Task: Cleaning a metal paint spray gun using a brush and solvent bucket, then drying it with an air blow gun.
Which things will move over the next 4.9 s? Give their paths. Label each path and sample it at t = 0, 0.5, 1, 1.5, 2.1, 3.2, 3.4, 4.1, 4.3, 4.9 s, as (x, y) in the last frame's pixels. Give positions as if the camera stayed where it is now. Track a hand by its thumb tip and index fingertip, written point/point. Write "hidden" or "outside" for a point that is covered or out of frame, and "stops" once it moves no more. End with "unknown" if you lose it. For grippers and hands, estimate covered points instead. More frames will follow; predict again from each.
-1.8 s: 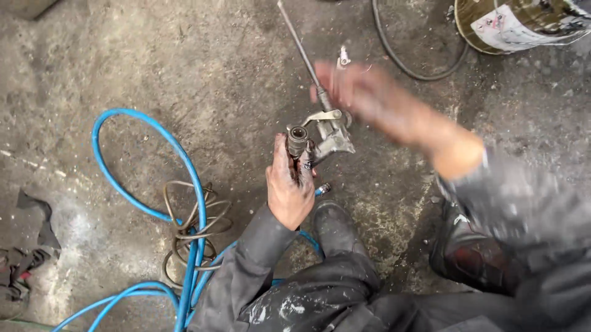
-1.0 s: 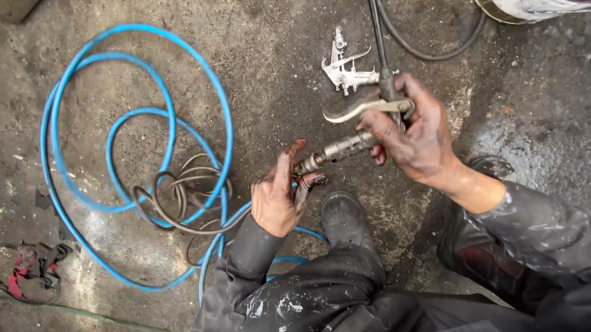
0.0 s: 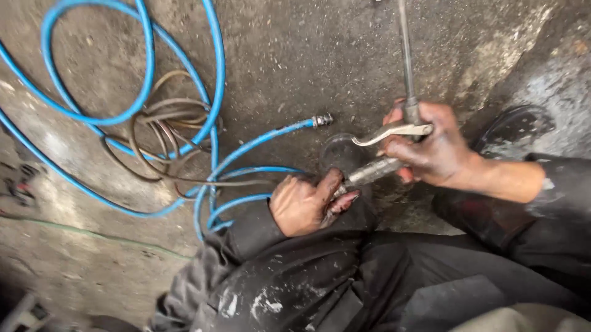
long-nozzle air blow gun: (412, 120) (504, 107) (550, 121) (568, 125) (461, 69) (525, 81) (501, 83) (441, 146) (473, 125) (486, 90)
silver paint spray gun: outside outside outside outside outside outside (175, 21) (279, 8) (277, 13) (287, 78)
thin brown air hose: (171, 134) (181, 143) (221, 117) (247, 118) (331, 205) (312, 204) (300, 211) (307, 225) (314, 224) (333, 188)
left hand: (350, 207)/(339, 185) (404, 175)/(412, 158) outside outside outside outside (104, 2)/outside outside outside (270, 72)/(238, 28)
right hand: (384, 150)/(392, 137) (414, 150)/(423, 100) (481, 144)/(487, 114) (489, 159)/(517, 93) (438, 98)/(414, 99) (509, 98)/(458, 74) (495, 85)/(448, 75) (416, 182)/(408, 123) (457, 141)/(423, 106) (458, 113)/(435, 90)

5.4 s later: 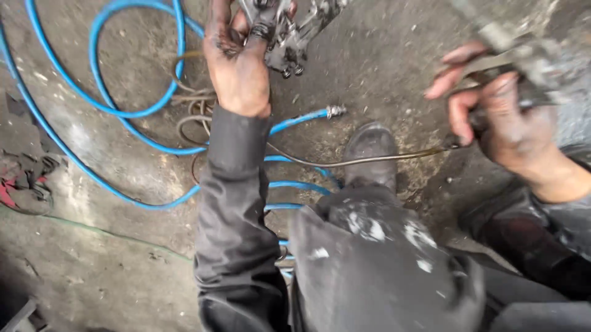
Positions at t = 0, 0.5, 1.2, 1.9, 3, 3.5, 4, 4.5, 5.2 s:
long-nozzle air blow gun: (522, 55) (511, 78) (583, 185) outside outside outside outside outside (503, 96)
silver paint spray gun: (288, 37) (299, 18) (283, 16) outside outside outside outside outside (321, 66)
thin brown air hose: (309, 164) (194, 144) (197, 148) (198, 105) (311, 138) (310, 141) (305, 137) (183, 91) (202, 79)
left hand: (271, 28)/outside (283, 7)/outside (266, 12)/outside outside outside outside outside outside (309, 38)/outside
right hand: (498, 76)/(456, 52) (483, 102)/(439, 66) (481, 215)/(529, 131) (442, 16)/(414, 40) outside/(404, 17) outside/(410, 17) outside/(406, 20) (452, 14)/outside (485, 130)/(448, 93)

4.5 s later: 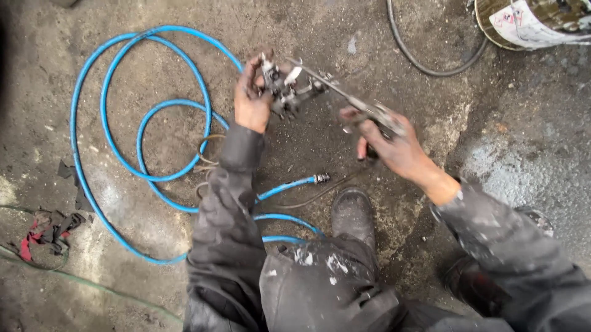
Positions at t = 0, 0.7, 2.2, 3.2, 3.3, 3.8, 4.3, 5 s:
long-nozzle air blow gun: (374, 115) (402, 169) (361, 139) (363, 141) (363, 140) (361, 144) (354, 140) (356, 136)
silver paint spray gun: (284, 92) (296, 149) (286, 113) (285, 114) (288, 118) (287, 111) (282, 106) (288, 113)
thin brown air hose: (207, 166) (219, 159) (217, 165) (216, 163) (218, 163) (219, 157) stops
left hand: (276, 85)/(269, 52) (288, 134)/(285, 112) (287, 104)/(277, 87) (290, 101)/(279, 87) (294, 101)/(282, 87) (288, 100)/(279, 88) (283, 101)/(278, 87) (293, 98)/(283, 86)
right hand: (363, 124)/(348, 109) (393, 189)/(374, 167) (343, 144)/(351, 157) (347, 143)/(355, 153) (347, 144)/(355, 151) (347, 150)/(358, 151) (342, 147)/(355, 149) (340, 145)/(354, 149)

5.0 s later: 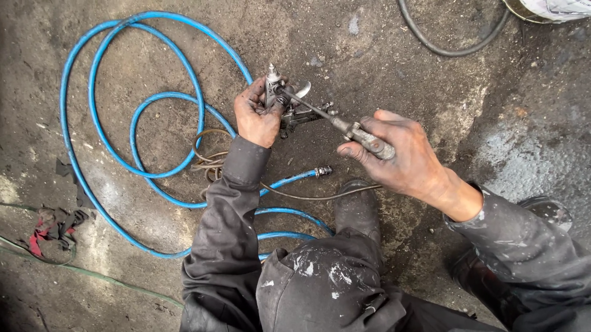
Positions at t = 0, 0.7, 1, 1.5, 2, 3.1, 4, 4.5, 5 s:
long-nozzle air blow gun: (360, 136) (357, 137) (406, 124) (396, 157) (447, 159) (408, 174) (390, 155) (445, 147) (430, 164)
silver paint spray gun: (284, 108) (283, 108) (296, 123) (309, 136) (293, 150) (275, 133) (268, 131) (272, 142) (280, 152)
thin brown air hose: (210, 162) (207, 166) (203, 166) (215, 165) (222, 159) (221, 159) (217, 160) (218, 156) (225, 157)
left hand: (290, 91)/(279, 77) (289, 92)/(278, 79) (302, 98)/(291, 83) (310, 168)/(315, 138) (274, 152)/(310, 145) (268, 133)/(271, 113) (261, 130)/(261, 111) (249, 138)/(284, 128) (253, 143)/(291, 135)
right hand: (342, 147)/(358, 150) (342, 149)/(355, 147) (370, 140)/(369, 121) (370, 164)/(370, 154) (435, 173)/(414, 143) (393, 191)/(397, 173) (373, 170)/(377, 164) (418, 161)/(412, 141) (410, 181)/(408, 150)

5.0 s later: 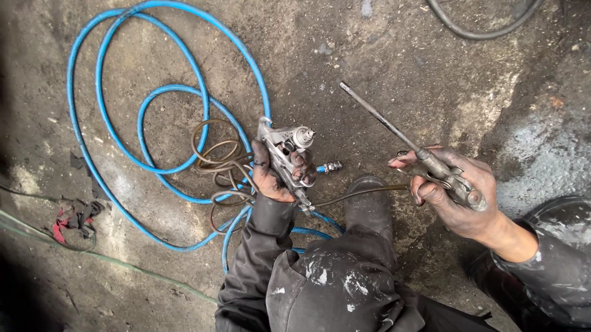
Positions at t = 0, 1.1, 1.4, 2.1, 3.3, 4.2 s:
long-nozzle air blow gun: (443, 173) (445, 154) (435, 135) (440, 138) (410, 193) (427, 167)
silver paint spray gun: (282, 155) (293, 154) (310, 161) (311, 161) (265, 130) (289, 130)
thin brown air hose: (222, 166) (233, 162) (250, 158) (252, 157) (222, 166) (221, 181)
left hand: (253, 146)/(294, 137) (273, 153)/(305, 159) (293, 158)/(307, 139) (297, 160)/(315, 143) (256, 136)/(259, 114) (290, 135)/(289, 122)
right hand: (421, 192)/(419, 157) (400, 168)/(413, 140) (388, 155)/(403, 127) (392, 159)/(412, 128) (384, 213)/(387, 175) (404, 181)/(404, 194)

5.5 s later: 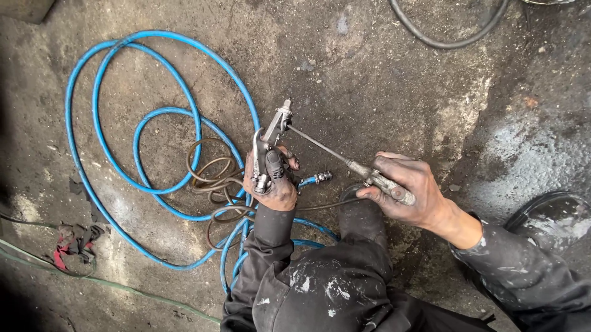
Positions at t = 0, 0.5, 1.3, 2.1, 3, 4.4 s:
long-nozzle air blow gun: (377, 180) (381, 174) (400, 176) (417, 168) (404, 171) (445, 133)
silver paint spray gun: (270, 141) (275, 143) (280, 114) (304, 117) (301, 121) (322, 165)
thin brown air hose: (215, 182) (216, 179) (225, 181) (242, 182) (236, 177) (268, 169)
left hand: (269, 150)/(272, 134) (271, 152)/(273, 136) (282, 122)/(275, 100) (313, 123)/(307, 118) (306, 130)/(301, 118) (315, 163)/(317, 144)
right hand: (361, 188)/(371, 184) (363, 180)/(372, 178) (381, 184)/(378, 153) (398, 175)/(406, 185) (386, 181)/(394, 185) (398, 141)/(413, 128)

